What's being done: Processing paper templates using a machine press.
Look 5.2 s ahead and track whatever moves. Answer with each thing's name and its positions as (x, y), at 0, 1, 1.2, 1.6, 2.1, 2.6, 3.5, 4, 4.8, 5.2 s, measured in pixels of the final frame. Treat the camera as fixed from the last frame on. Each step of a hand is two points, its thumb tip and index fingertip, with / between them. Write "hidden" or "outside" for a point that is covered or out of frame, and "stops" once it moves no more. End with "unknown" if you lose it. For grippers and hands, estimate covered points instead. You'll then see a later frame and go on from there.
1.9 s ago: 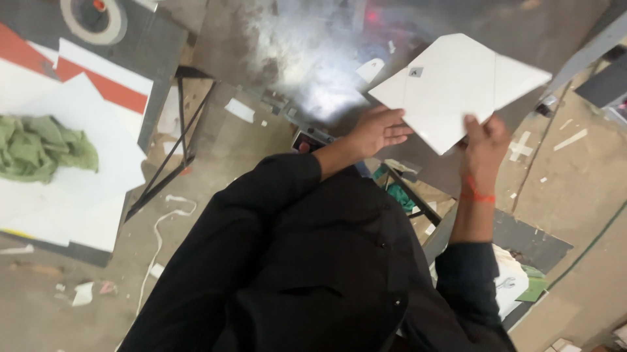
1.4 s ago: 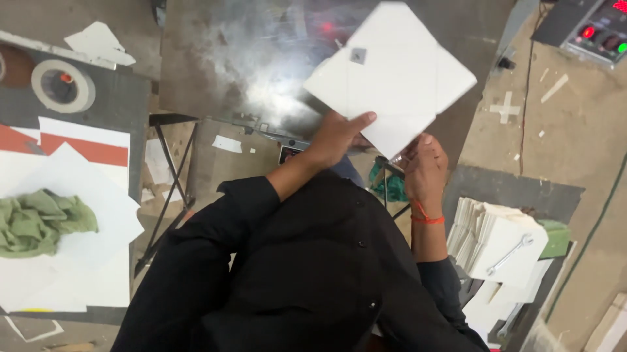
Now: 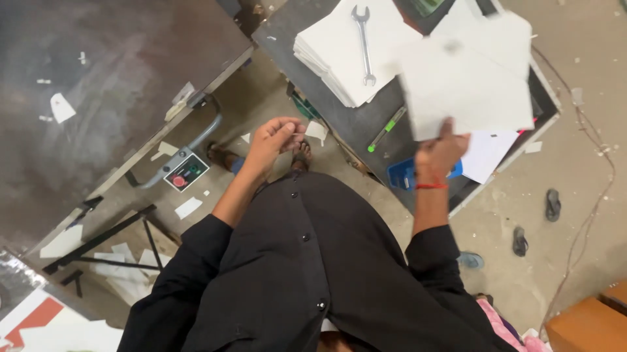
white envelope template with printed logo: (468, 80) (472, 113) stops
slim silver wrench: (364, 46) (364, 46) (364, 46) (399, 51) (379, 47) (402, 47) (440, 84) stops
left hand: (291, 128)/(299, 124) (233, 137)/(246, 128) (227, 134)/(239, 130) (203, 173)/(215, 174) (231, 212)/(230, 215) (209, 193)/(211, 193) (227, 198)/(225, 189) (239, 237)/(228, 239) (230, 185)/(232, 183) (238, 180)/(242, 178)
right hand: (447, 118)/(453, 122) (256, 143)/(236, 134) (253, 139)/(232, 124) (395, 65)/(402, 53) (379, 75)/(387, 66) (387, 80)/(391, 70) (406, 122)/(405, 124) (413, 82)/(414, 76) (435, 91)/(433, 87) (429, 90)/(425, 85)

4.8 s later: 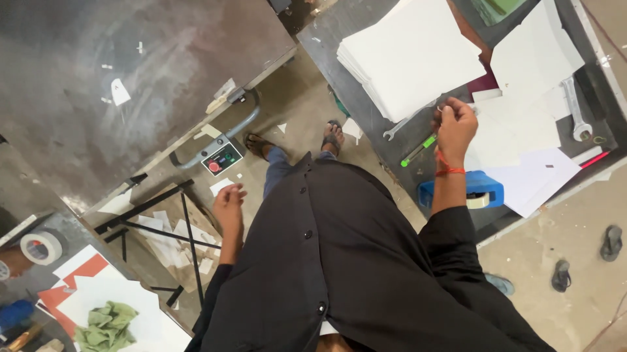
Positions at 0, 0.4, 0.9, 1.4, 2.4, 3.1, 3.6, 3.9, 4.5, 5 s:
plain white envelope template: (413, 57) (413, 57) (413, 57) (414, 51) (396, 86) (385, 95) (365, 106) (364, 105) (360, 104) (284, 82)
left hand: (234, 188)/(237, 186) (242, 183)/(246, 182) (242, 186)/(246, 185) (242, 176)/(246, 175) (332, 111)/(340, 112) (343, 138)/(343, 141) (335, 127)/(339, 126) (335, 129)/(340, 127) (327, 125)/(332, 120) (272, 120)/(275, 115)
right hand: (447, 105)/(447, 99) (440, 104)/(437, 98) (436, 99)/(438, 97) (407, 94)/(423, 83) (420, 143)/(405, 122) (381, 133)/(376, 134) (367, 144)/(361, 148) (367, 145)/(361, 149) (403, 132)/(392, 133) (498, 124)/(508, 126)

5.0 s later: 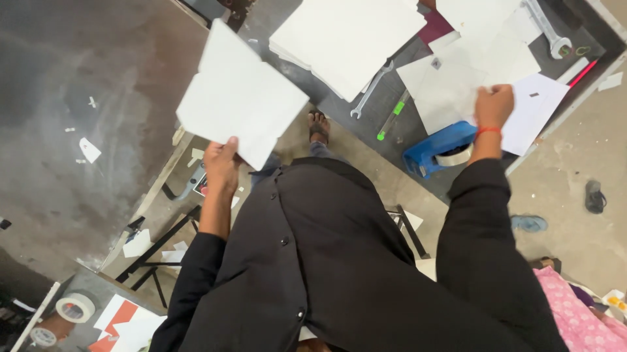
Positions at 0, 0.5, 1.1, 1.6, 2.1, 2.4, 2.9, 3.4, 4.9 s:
white envelope template with printed logo: (464, 80) (455, 75) (453, 83) (434, 94) (310, 112) (199, 129) (147, 162) (130, 168) (137, 167)
plain white envelope template: (238, 98) (214, 112) (254, 107) (232, 99) (223, 108) (205, 108) (176, 110) (161, 83) hidden
left hand: (234, 139)/(237, 134) (217, 149)/(218, 143) (236, 142)/(235, 137) (199, 125)/(196, 110) (175, 116)/(178, 110) (168, 117)/(171, 111) (160, 128)/(164, 120) (167, 113)/(173, 102) (192, 122)/(185, 106)
right hand: (483, 87)/(495, 88) (476, 100)/(494, 98) (475, 97)/(515, 84) (501, 82)/(515, 67) unknown

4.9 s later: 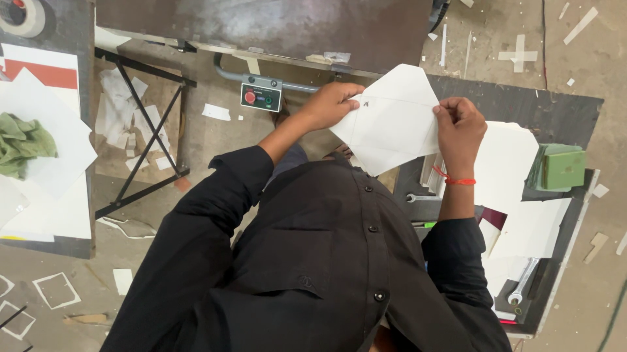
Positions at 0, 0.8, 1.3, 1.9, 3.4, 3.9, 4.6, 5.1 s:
white envelope template with printed logo: (392, 120) (384, 119) (379, 106) (359, 104) (580, 251) hidden hidden hidden
plain white envelope template: hidden hidden hidden hidden (348, 101) (318, 87) (301, 68) (332, 67)
left hand: (358, 104)/(366, 91) (352, 94)/(362, 85) (338, 66)/(349, 65) (304, 68)/(322, 68) (315, 98)/(322, 92) (285, 89)/(289, 82) (256, 65)/(262, 63) (247, 7)/outside
right hand: (438, 107)/(443, 108) (438, 116)/(439, 103) (430, 116)/(429, 108) (403, 119)/(404, 108) (554, 280)/(547, 274) (493, 246)/(492, 243) (345, 79)/(347, 78) (366, 72)/(368, 69)

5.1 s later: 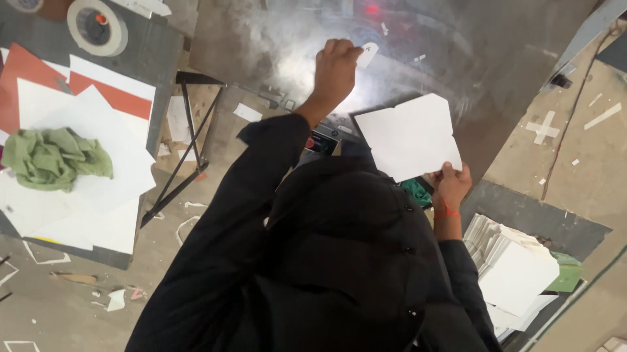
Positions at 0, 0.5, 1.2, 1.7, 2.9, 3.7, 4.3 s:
plain white envelope template: (411, 139) (417, 143) (408, 143) (419, 140) (379, 99) stops
left hand: (353, 65)/(359, 56) (359, 47)/(361, 40) (357, 43)/(359, 46) (281, 136)/(283, 130) (326, 88)/(323, 85) (328, 63)/(327, 56) (325, 74)/(324, 71)
right hand: (446, 161)/(448, 157) (447, 173)/(447, 171) (441, 170)/(442, 166) (449, 166)/(450, 161) (422, 114)/(422, 115) (420, 125)/(418, 125) (424, 124)/(422, 124)

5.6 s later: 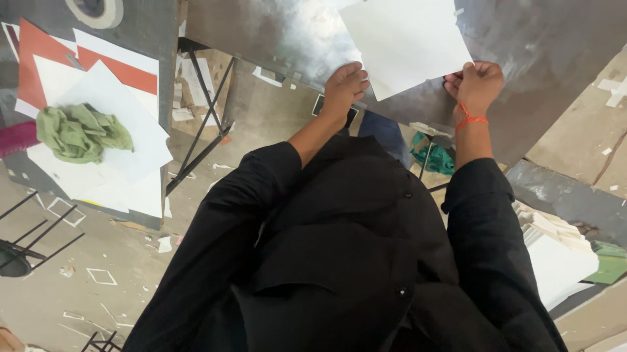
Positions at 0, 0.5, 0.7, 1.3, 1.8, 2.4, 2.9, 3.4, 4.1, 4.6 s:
left hand: (361, 74)/(361, 66) (358, 72)/(360, 66) (356, 70)/(360, 66) (355, 69)/(360, 66) (352, 67)/(358, 63) (339, 57)/(345, 52) (327, 33)/(326, 24) (327, 28)/(332, 20) (331, 20)/(337, 14) (330, 16)/(336, 11)
right hand: (470, 62)/(470, 65) (467, 62)/(469, 62) (466, 62)/(468, 61) (463, 64)/(464, 64) (464, 66)/(466, 65) (471, 60)/(474, 55) (472, 57)/(469, 58) (473, 58)/(470, 62) (466, 69)/(466, 72) (460, 75)/(462, 74)

